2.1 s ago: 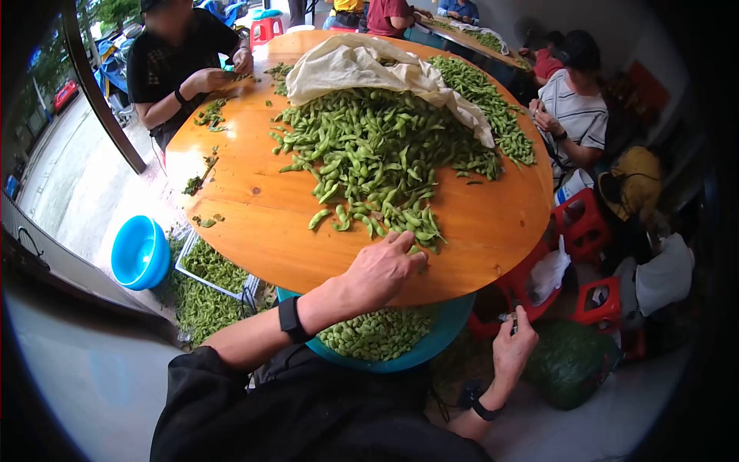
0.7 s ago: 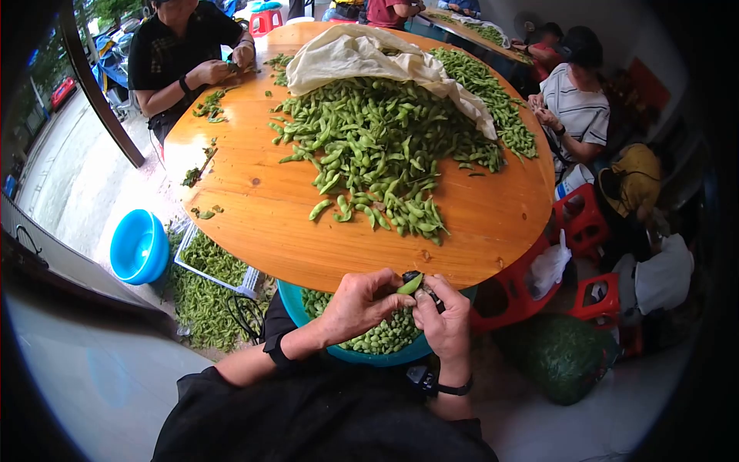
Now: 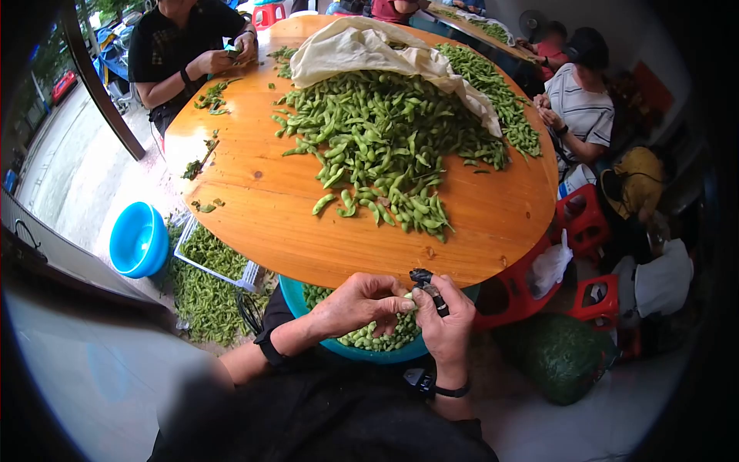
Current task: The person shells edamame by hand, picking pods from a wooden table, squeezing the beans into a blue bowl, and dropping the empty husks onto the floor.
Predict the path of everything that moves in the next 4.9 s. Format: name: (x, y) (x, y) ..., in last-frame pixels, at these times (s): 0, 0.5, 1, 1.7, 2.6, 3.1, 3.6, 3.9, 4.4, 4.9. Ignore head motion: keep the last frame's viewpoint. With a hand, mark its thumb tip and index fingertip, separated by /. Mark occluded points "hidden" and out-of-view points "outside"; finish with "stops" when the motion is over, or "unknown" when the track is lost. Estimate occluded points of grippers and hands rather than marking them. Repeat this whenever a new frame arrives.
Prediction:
small black shelling tool: (434, 295) (433, 294) (434, 296) (423, 289) (531, 312) (531, 316) (491, 299) (455, 292) (421, 299) (418, 310)
green edamame pod: (323, 203) (323, 203) (323, 203) (323, 203) (323, 203) (323, 203) (331, 206) (327, 196) (400, 283) (395, 306)
left hand: (410, 300)/(403, 313) (401, 293)/(410, 299) (401, 299)/(398, 302) (400, 294)/(397, 305) (346, 218)/(343, 214) (276, 200)/(274, 189) (315, 210)/(316, 206) (325, 212)/(326, 206) (391, 291)/(388, 292) (383, 301)/(382, 311)
right hand: (416, 290)/(418, 279) (416, 288)/(414, 278) (413, 297)/(415, 279) (410, 289)/(406, 275) (529, 303)/(537, 298) (529, 307)/(535, 302) (488, 294)/(489, 283) (449, 289)/(450, 276) (408, 299)/(398, 283) (405, 311)/(399, 301)

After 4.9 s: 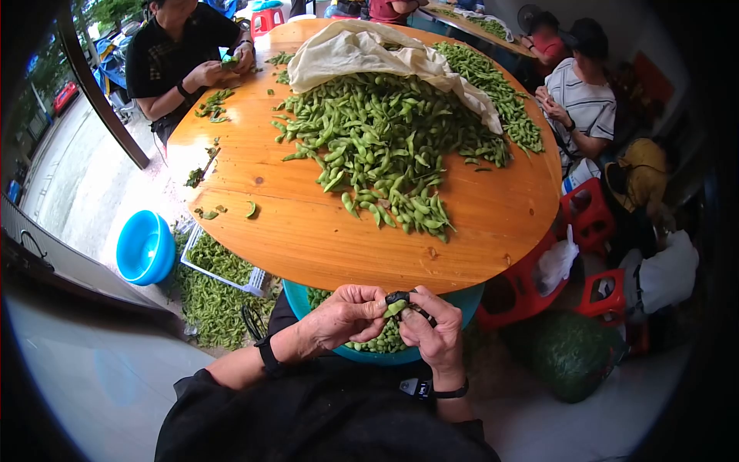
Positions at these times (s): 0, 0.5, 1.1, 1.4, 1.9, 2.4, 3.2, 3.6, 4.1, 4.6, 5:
small black shelling tool: (419, 311) (412, 318) (405, 320) (411, 320) (406, 320) (405, 318) (422, 310) (412, 315) (437, 303) stops
green edamame pod: (395, 307) (395, 305) (393, 302) (388, 309) (390, 303) (387, 299) (397, 293) (390, 297) (401, 293) (401, 297) (408, 299)
left hand: (384, 302)/(383, 312) (399, 313)/(393, 293) (383, 308)/(394, 290) (382, 301)/(393, 300) (385, 306)/(400, 296) (383, 304)/(403, 290) (384, 293)/(404, 280) (374, 296)/(389, 294) (385, 295)/(395, 289) (392, 296)/(393, 290) (393, 303)/(387, 291)
right hand: (406, 312)/(400, 303) (405, 313)/(407, 299) (400, 315)/(400, 303) (402, 317)/(401, 308) (401, 315)/(401, 300) (402, 313)/(402, 297) (406, 305)/(408, 295) (400, 310)/(407, 298) (425, 299)/(421, 289) (404, 303)/(411, 287) (410, 305)/(413, 286)

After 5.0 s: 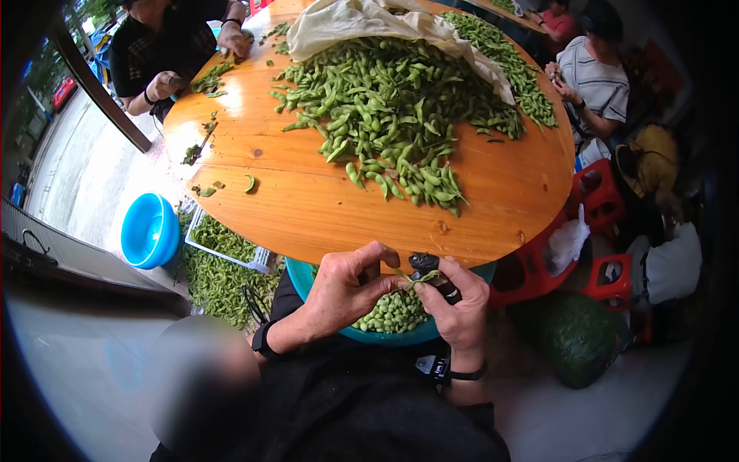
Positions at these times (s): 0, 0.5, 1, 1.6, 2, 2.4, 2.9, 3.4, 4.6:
small black shelling tool: (445, 288) (446, 285) (561, 299) (543, 294) (443, 270) (440, 275) (447, 278) (452, 280) (437, 289)
green edamame pod: (353, 174) (353, 174) (353, 174) (354, 167) (416, 259) (414, 268) (424, 265) (429, 270) (415, 274)
left hand: (401, 282)/(395, 269) (400, 293)/(405, 288) (309, 233)/(321, 222) (342, 181)/(345, 175) (400, 267)/(402, 263) (403, 272)/(398, 271) (412, 270)/(406, 267) (418, 282)/(417, 279) (405, 276)/(411, 274)
right hand: (420, 285)/(423, 264) (433, 289)/(429, 263) (557, 290)/(566, 285) (537, 284)/(544, 276) (429, 268)/(421, 253) (424, 274)/(417, 261) (431, 278)/(425, 262) (436, 278)/(428, 270) (429, 280)/(432, 271)

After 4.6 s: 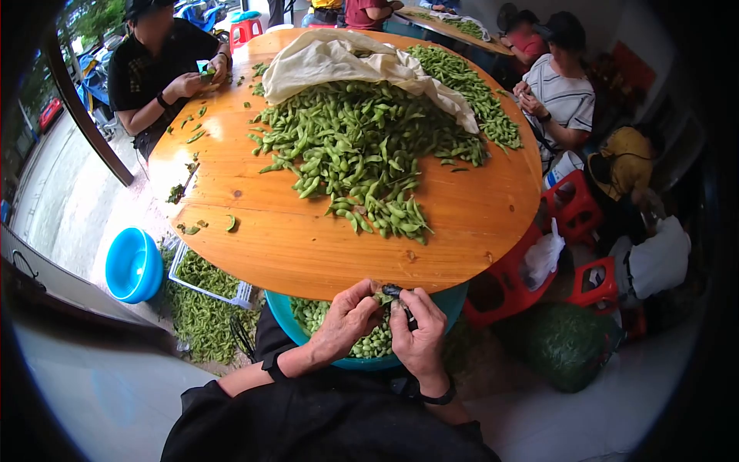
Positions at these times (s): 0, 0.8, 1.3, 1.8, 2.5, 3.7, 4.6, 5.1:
small black shelling tool: (406, 312) (505, 309) (420, 296) (416, 302) (405, 318) (417, 310) (509, 314) (502, 319)
green edamame pod: hidden hidden (396, 279) (397, 289) (385, 303) (391, 299) hidden hidden
left hand: (377, 302)/(381, 300) (341, 222)/(353, 210) (382, 284)/(379, 284) (387, 299)/(375, 288) (388, 311)/(386, 301) (385, 304)/(393, 308) (356, 215)/(362, 209) (354, 205)/(354, 202)
right hand: (398, 304)/(401, 295) (502, 306)/(507, 294) (410, 292)/(397, 284) (408, 303)/(392, 298) (391, 319)/(388, 306) (404, 308)/(403, 296) (508, 313)/(511, 303) (499, 316)/(502, 304)

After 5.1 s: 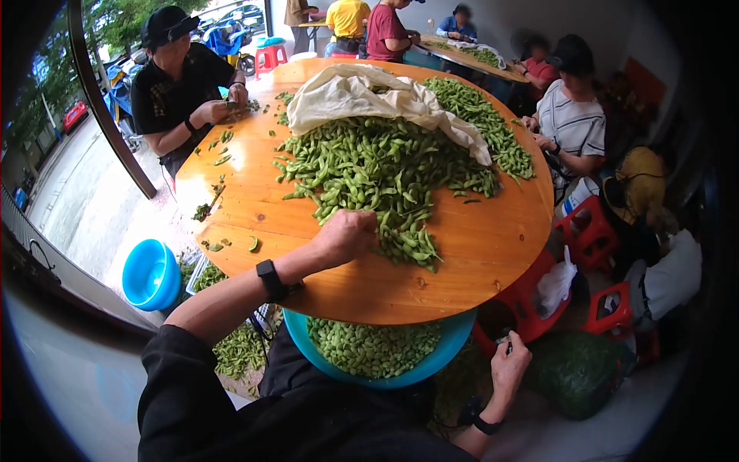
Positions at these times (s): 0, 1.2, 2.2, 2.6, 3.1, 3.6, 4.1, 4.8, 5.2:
small black shelling tool: (508, 345) (499, 343) (409, 324) (412, 330) (412, 334) (412, 332) (412, 335) stops
green edamame pod: hidden (319, 263) (389, 314) (390, 321) (394, 321) (392, 324) (394, 320) (392, 323) (388, 325)
left hand: (369, 234)/(370, 230) (314, 268)/(320, 257) (383, 317)/(379, 317) (382, 321)/(377, 320) (389, 323)/(384, 314) (385, 322)/(381, 329) (388, 325)/(394, 331) (390, 325)/(385, 341) (392, 326)/(395, 335)
right hand: (506, 342)/(509, 331) (495, 342)/(498, 332) (395, 325)/(389, 310) (396, 329)/(392, 314) (399, 331)/(397, 319) stops

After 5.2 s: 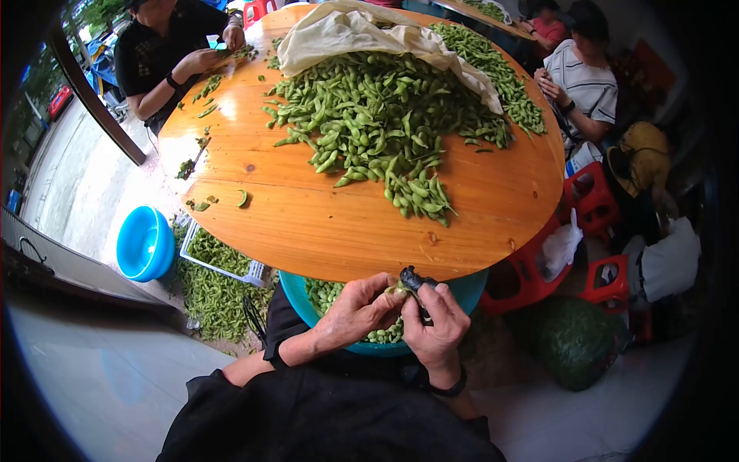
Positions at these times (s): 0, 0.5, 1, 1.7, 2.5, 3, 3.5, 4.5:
small black shelling tool: (421, 304) (437, 286) (434, 298) (433, 299) (539, 305) (462, 286) (427, 285) (420, 311)
green edamame pod: hidden hidden hidden hidden hidden (363, 202) (404, 268) (397, 295)
left hand: (403, 289)/(407, 300) (403, 290)/(408, 305) (401, 293)/(397, 305) (404, 292)/(408, 304) (346, 182)/(339, 178) (360, 216)/(354, 206) (390, 280)/(391, 277) (400, 306)/(400, 287)
right hand: (413, 294)/(417, 282) (419, 290)/(414, 271) (412, 296)/(417, 271) (414, 293)/(418, 275) (534, 301)/(547, 293) (455, 283)/(454, 265) (413, 284)/(396, 269) (408, 308)/(405, 294)

